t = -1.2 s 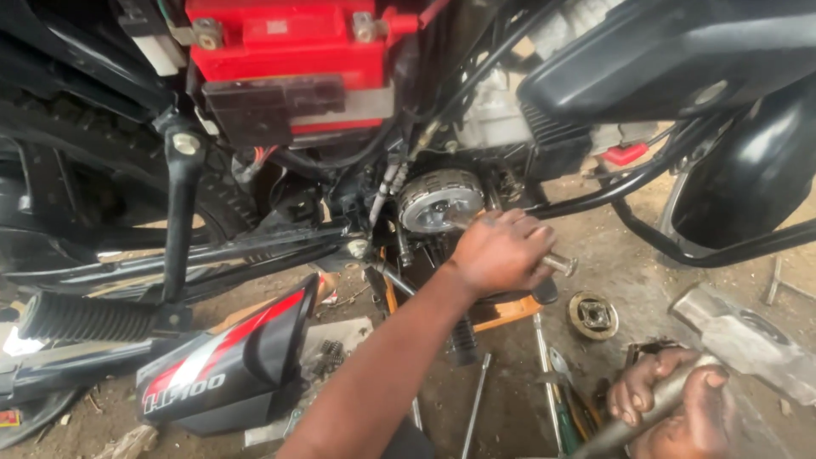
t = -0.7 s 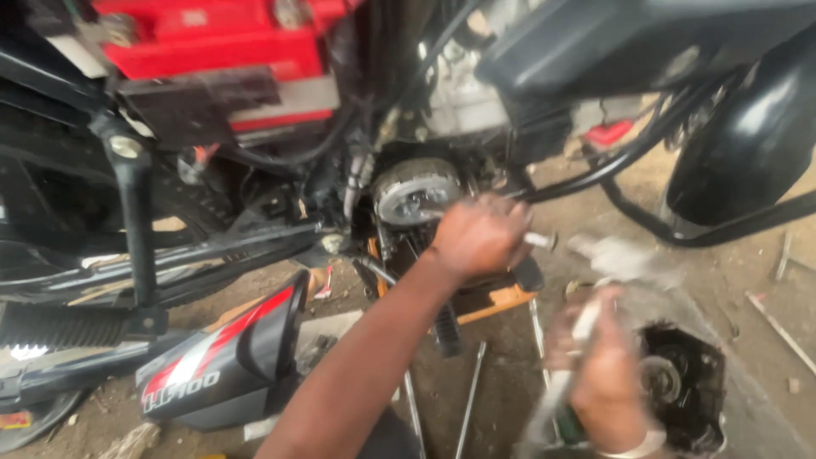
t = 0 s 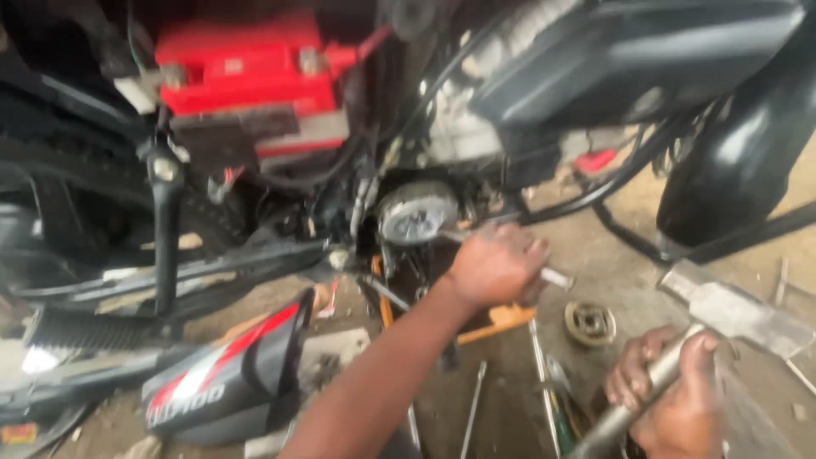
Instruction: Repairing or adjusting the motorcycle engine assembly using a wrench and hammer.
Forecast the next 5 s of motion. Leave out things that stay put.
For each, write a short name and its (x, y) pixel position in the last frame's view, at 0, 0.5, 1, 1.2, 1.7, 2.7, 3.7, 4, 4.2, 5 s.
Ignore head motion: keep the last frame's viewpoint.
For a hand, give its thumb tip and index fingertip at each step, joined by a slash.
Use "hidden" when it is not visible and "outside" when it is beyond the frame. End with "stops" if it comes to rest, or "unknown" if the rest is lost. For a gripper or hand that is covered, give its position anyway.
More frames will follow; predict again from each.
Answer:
steel sledge hammer with metal handle: (704, 331) (677, 357) (585, 310) (586, 285) (610, 299) (658, 326) (651, 354) (629, 359) (640, 357) (592, 422)
steel punch rod: (507, 258) (504, 239) (500, 234) (497, 231) (499, 232) (503, 241) (512, 246) (508, 242) stops
left hand: (538, 277)/(537, 254) (539, 251)/(531, 229) (534, 240)/(525, 221) (530, 240)/(525, 219) (535, 241)/(522, 218) (539, 254)/(530, 229) (542, 261)/(543, 236) (542, 254)/(542, 231) (539, 254)/(531, 231) (536, 255)/(529, 230)
right hand: (713, 346)/(654, 366) (674, 351)/(632, 365) (594, 308)/(573, 328) (604, 288)/(580, 317) (624, 317)/(614, 322) (666, 336)/(623, 348) (662, 351)/(630, 371) (633, 354)/(612, 374) (648, 356)/(621, 380) (610, 312)/(606, 343)

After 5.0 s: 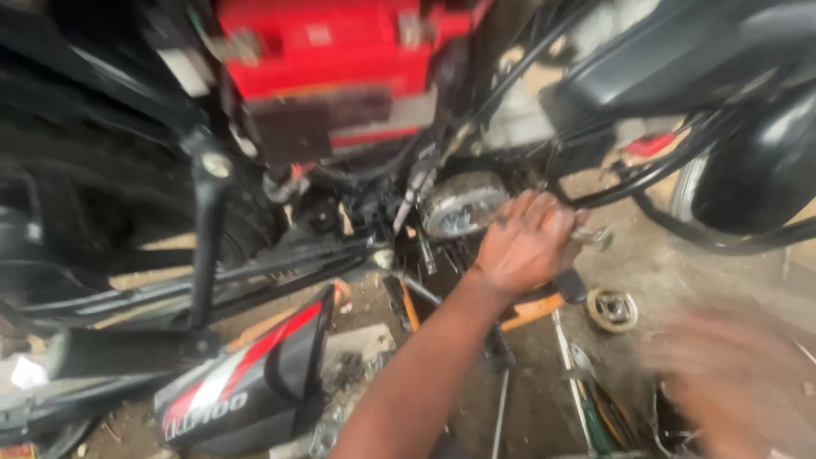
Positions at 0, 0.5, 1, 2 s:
steel sledge hammer with metal handle: (652, 413) (622, 441) (563, 438) (531, 407)
steel punch rod: (541, 228) (640, 345) hidden hidden
left hand: (576, 243)/(571, 217) (668, 379)/(678, 341) (490, 423)/(479, 410) outside/(339, 454)
right hand: (649, 297)/(644, 328) (609, 377)/(598, 369) (523, 420)/(525, 430) (349, 361)/(347, 334)

